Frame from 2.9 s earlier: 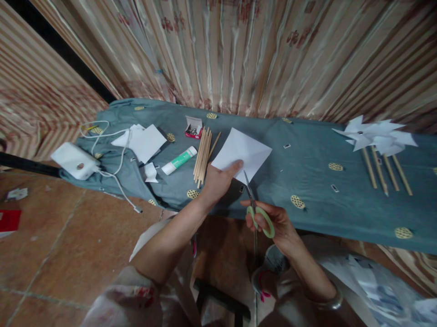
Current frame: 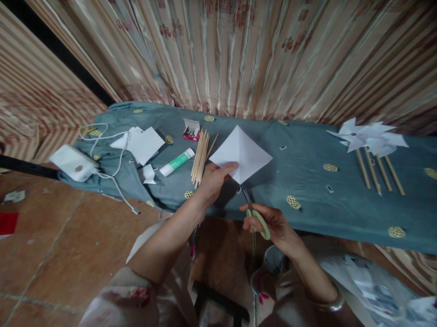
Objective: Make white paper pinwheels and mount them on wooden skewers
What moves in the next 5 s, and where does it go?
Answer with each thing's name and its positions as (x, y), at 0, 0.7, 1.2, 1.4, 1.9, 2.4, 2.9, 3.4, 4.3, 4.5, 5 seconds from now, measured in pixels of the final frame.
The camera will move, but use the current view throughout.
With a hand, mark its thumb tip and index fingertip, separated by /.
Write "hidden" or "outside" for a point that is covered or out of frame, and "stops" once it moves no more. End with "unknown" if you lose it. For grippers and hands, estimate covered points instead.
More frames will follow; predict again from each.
white paper square: (241, 154) (268, 195) (296, 178) (284, 176) (249, 153) (251, 156) (250, 158) (249, 158) (253, 162) stops
green-handled scissors: (251, 210) (302, 176) (343, 174) (325, 173) (274, 198) (266, 203) stops
left hand: (241, 164)/(238, 161) (261, 198)/(258, 201) (265, 187)/(259, 191) (278, 189)/(275, 190) (242, 154)/(244, 156) (245, 154)/(246, 156) (244, 157)/(246, 158) (243, 156)/(245, 159) (248, 159)/(248, 165) (248, 160)/(248, 166) (250, 161)/(249, 168)
right hand: (247, 217)/(241, 211) (282, 184)/(287, 174) (315, 174)/(324, 171) (302, 172)/(310, 169) (278, 207)/(257, 198) (262, 216)/(251, 206) (259, 216)/(251, 206) (256, 216)/(251, 207) stops

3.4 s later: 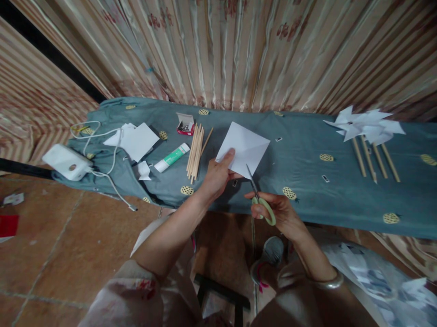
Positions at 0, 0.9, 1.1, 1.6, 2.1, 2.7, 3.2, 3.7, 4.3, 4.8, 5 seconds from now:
white paper square: (243, 150) (247, 154) (247, 154) (248, 155) (248, 156) (247, 155) (243, 152) (252, 166) (257, 184) (261, 167) (263, 164)
green-handled scissors: (257, 195) (258, 196) (258, 195) (258, 195) (258, 194) (257, 194) (260, 199) (295, 181) (292, 179) (292, 175) (295, 176)
left hand: (236, 149)/(239, 152) (241, 152)/(243, 158) (242, 152)/(243, 158) (244, 153)/(243, 161) (242, 154)/(244, 162) (243, 154)/(244, 161) (237, 151)/(238, 156) (246, 162)/(245, 168) (256, 169)/(254, 181) (270, 180)/(262, 169) (267, 174)/(265, 169)
right hand: (250, 208)/(246, 199) (249, 209)/(247, 199) (249, 207)/(245, 200) (249, 208)/(246, 199) (249, 207)/(247, 200) (249, 206)/(247, 199) (256, 208)/(246, 205) (293, 183)/(279, 181) (273, 188)/(276, 180) (272, 181)/(278, 176) (276, 178)/(279, 175)

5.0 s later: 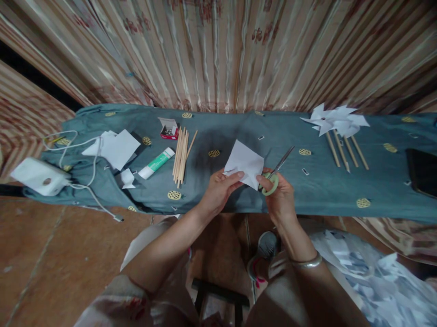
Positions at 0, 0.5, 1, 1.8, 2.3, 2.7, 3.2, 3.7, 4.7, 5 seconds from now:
white paper square: (244, 163) (230, 152) (232, 153) (233, 155) (233, 154) (235, 156) (237, 157) (237, 157) (229, 150) (236, 155)
green-handled scissors: (274, 173) (258, 182) (247, 197) (248, 197) (248, 196) (248, 195) (249, 195) (249, 194) (252, 204) (281, 187)
left hand: (247, 173)/(246, 168) (234, 163)/(232, 161) (234, 165)/(232, 162) (235, 165)/(234, 164) (236, 166)/(233, 164) (238, 167)/(236, 165) (240, 169)/(237, 164) (240, 169)/(238, 164) (232, 162)/(230, 158) (235, 165)/(233, 161)
right hand: (257, 176)/(261, 172) (250, 186)/(246, 183) (243, 205)/(234, 201) (245, 205)/(236, 202) (242, 206)/(236, 201) (243, 205)/(237, 202) (243, 204)/(239, 201) (242, 206)/(239, 200) (248, 213)/(243, 211) (271, 193)/(266, 188)

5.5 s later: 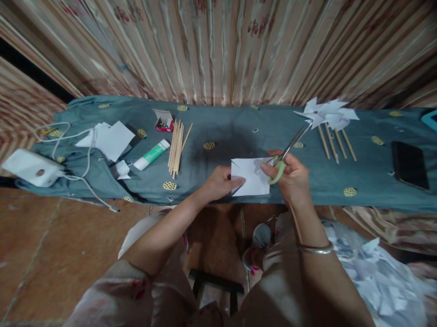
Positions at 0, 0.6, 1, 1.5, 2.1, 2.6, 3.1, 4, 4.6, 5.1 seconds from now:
white paper square: (250, 176) (255, 172) (263, 167) (267, 158) (221, 141) (215, 143) (217, 143) (216, 143) (220, 146) (221, 147)
green-handled scissors: (283, 156) (286, 155) (302, 153) (311, 149) (250, 161) (230, 177) stops
left hand: (245, 182)/(242, 184) (250, 181)/(248, 183) (243, 176)/(242, 183) (253, 174)/(252, 167) (212, 138)/(216, 138) (205, 139)/(213, 139) (205, 143)/(214, 138) (206, 140)/(214, 139) (210, 145)/(218, 142) (210, 146)/(218, 144)
right hand: (259, 167)/(269, 156) (265, 159)/(275, 155) (277, 157)/(286, 152) (285, 149)/(294, 148) (247, 160)/(237, 163) (227, 188)/(222, 186) stops

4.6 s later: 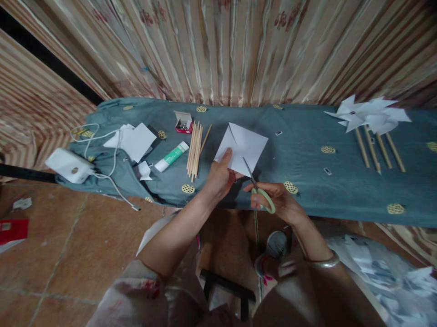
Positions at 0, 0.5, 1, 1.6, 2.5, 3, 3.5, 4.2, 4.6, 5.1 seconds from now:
white paper square: (241, 149) (242, 150) (240, 151) (232, 146) (248, 164) stops
green-handled scissors: (255, 186) (255, 186) (255, 186) (274, 194) (288, 165) (295, 165) (301, 165) stops
green and white glue stick: (172, 156) (172, 156) (172, 156) (172, 156) (172, 156) (173, 154) (210, 152) (284, 153) (280, 152) (279, 152)
white glue stick cap: (160, 165) (160, 165) (160, 165) (160, 165) (160, 165) hidden hidden (225, 168) (213, 156) (213, 155)
left hand: (232, 149)/(241, 146) (232, 150)/(241, 148) (233, 150)/(243, 148) (224, 146)/(229, 143) (258, 174)/(267, 183) (175, 156)/(171, 144) (209, 161)/(209, 153) (242, 167)/(236, 165) (215, 161)/(217, 150) (234, 166)/(240, 156)
right hand: (248, 198)/(245, 194) (248, 198)/(247, 194) (246, 199)/(246, 193) (267, 210)/(263, 199) (291, 171)/(296, 162) (297, 167)/(300, 164) (275, 164)/(272, 161) (287, 147)/(275, 154) (279, 149)/(275, 151) (281, 149)/(275, 152)

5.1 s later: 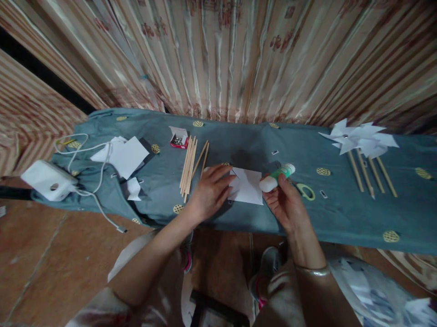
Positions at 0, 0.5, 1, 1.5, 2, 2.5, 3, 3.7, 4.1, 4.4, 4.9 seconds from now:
green and white glue stick: (277, 177) (267, 172) (257, 171) (248, 171) (249, 173) (256, 180) (264, 179) (259, 174) (254, 175) (255, 177) (259, 177)
left hand: (231, 189)/(237, 178) (251, 212)/(254, 192) stops
right hand: (279, 174)/(273, 176) (254, 178)/(259, 177) (246, 178)/(254, 177) (240, 177)/(249, 177) (239, 181)/(248, 180) (244, 186)/(252, 185) (250, 184)/(256, 184) (246, 180)/(254, 180) (242, 183)/(248, 179) (242, 185)/(250, 182) (246, 186)/(255, 184)

